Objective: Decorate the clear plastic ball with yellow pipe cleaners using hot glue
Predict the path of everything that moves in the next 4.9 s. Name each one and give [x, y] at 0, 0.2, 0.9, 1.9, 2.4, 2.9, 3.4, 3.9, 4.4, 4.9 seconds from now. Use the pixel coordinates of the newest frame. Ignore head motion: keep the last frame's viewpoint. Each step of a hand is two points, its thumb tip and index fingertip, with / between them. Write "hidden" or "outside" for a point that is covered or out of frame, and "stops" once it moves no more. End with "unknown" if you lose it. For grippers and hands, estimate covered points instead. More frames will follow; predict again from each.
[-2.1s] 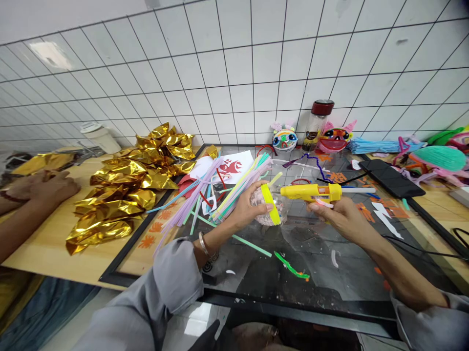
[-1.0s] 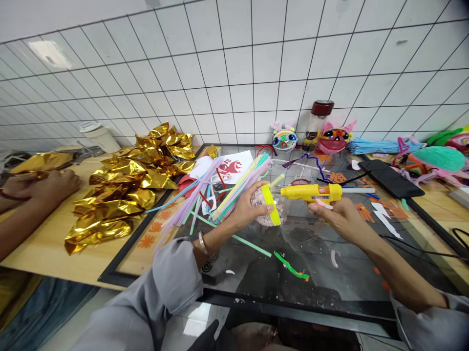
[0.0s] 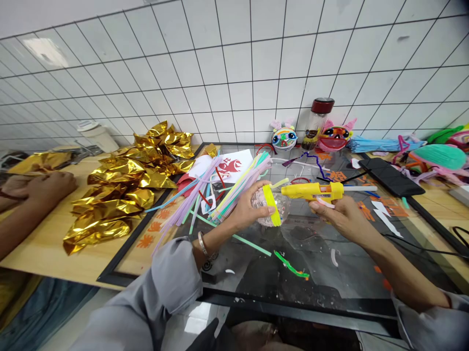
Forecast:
yellow hot glue gun: [314, 192] [315, 191] [325, 186] [310, 222] stops
right hand: [308, 204]/[341, 221] [310, 204]/[342, 220] [316, 197]/[314, 205] [324, 227]/[309, 224] [318, 193]/[310, 189] [288, 191]/[279, 193] [297, 206]/[286, 207] [295, 209]/[283, 212] stops

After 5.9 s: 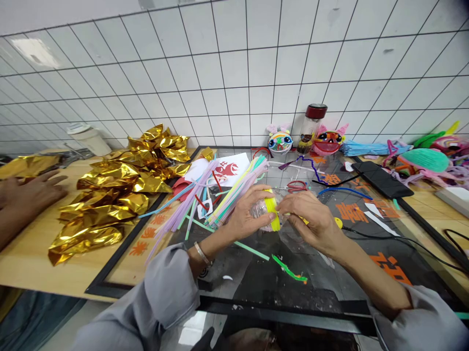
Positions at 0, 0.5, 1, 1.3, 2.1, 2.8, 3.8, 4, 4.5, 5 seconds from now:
yellow hot glue gun: [305, 222] [305, 222] [305, 222] [305, 222] [305, 222] [305, 222] [308, 226] [307, 226] [337, 192] [322, 190]
left hand: [275, 215]/[275, 199] [279, 241]/[277, 199] [279, 232]/[276, 198] [275, 216]/[265, 186] [271, 210]/[260, 186] [272, 211]/[261, 185] [271, 212]/[260, 185] [271, 211]/[260, 186] [273, 211]/[262, 185] [275, 214]/[266, 186]
right hand: [290, 214]/[279, 216] [290, 214]/[279, 217] [289, 212]/[279, 214] [300, 200]/[296, 190] [305, 206]/[302, 206] [297, 211]/[294, 214] [325, 235]/[312, 222] [330, 236]/[311, 220] [325, 200]/[323, 199] [302, 205]/[308, 197]

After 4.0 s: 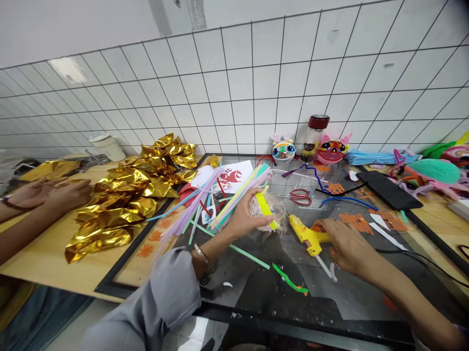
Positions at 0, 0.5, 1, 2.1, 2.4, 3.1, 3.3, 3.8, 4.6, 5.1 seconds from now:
clear plastic ball with yellow pipe cleaner band: [267, 213] [265, 212] [268, 214] [274, 218] stops
yellow hot glue gun: [308, 236] [335, 203] [320, 201] [320, 206] [320, 207] [319, 207] [320, 207] [321, 206] [322, 208] [322, 214]
left hand: [273, 219]/[262, 194] [274, 220]/[264, 193] [276, 223]/[268, 194] [281, 231]/[274, 200] stops
right hand: [333, 248]/[314, 230] [325, 210]/[324, 209] [303, 215]/[309, 207] [318, 217]/[321, 217] [319, 218]/[320, 218] [320, 219]/[319, 218] [320, 220]/[321, 220] [321, 219]/[323, 220] [315, 216]/[327, 220] [324, 212]/[340, 222]

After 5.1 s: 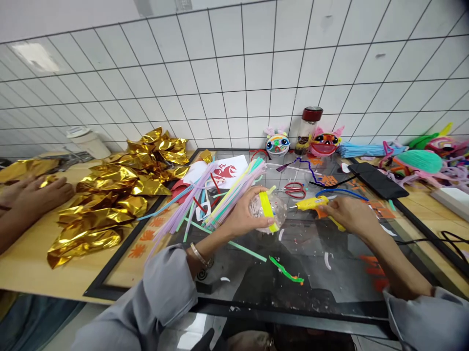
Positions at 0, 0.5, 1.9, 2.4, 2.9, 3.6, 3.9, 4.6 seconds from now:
yellow hot glue gun: [317, 205] [341, 221] stops
left hand: [274, 222]/[267, 192] [276, 223]/[271, 193] [276, 224]/[272, 194] [276, 225]/[272, 194] [276, 224]/[271, 192] [275, 224]/[272, 197] stops
right hand: [318, 204]/[333, 212] [284, 192]/[279, 190] [283, 208]/[278, 211] stops

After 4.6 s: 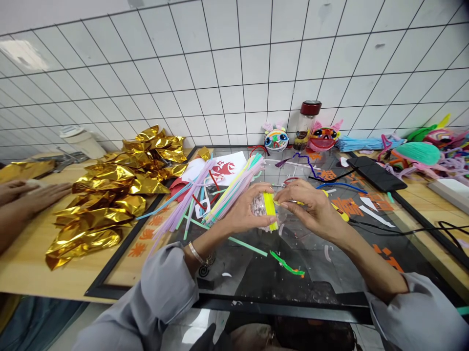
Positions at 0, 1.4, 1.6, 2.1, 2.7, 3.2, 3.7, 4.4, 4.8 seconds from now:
yellow hot glue gun: [341, 214] [341, 214] [341, 214] [341, 214] [341, 214] [341, 214] [341, 214] [314, 200] [315, 197]
right hand: [282, 205]/[278, 207] [281, 207]/[278, 209] [282, 206]/[278, 209] [282, 207]/[279, 210] [282, 207]/[278, 208] [282, 207]/[278, 209] [281, 207]/[278, 210] [314, 197]/[326, 199] [317, 201]/[325, 201]

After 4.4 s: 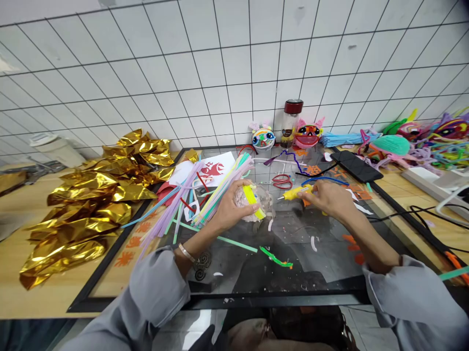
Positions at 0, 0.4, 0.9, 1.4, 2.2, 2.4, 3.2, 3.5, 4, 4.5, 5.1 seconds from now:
yellow hot glue gun: [301, 194] [302, 191] [299, 175] [296, 176] [294, 177] [294, 177] [294, 178] [294, 178] [295, 178] [296, 177] [304, 189]
right hand: [300, 191]/[313, 193] [304, 195]/[312, 195] [297, 187]/[305, 181] [294, 187]/[304, 184] [292, 188]/[304, 185] [293, 188]/[303, 186] [293, 189]/[303, 187] [292, 189]/[302, 188] [295, 188]/[305, 186] [295, 188]/[304, 185] [304, 194]/[314, 198]

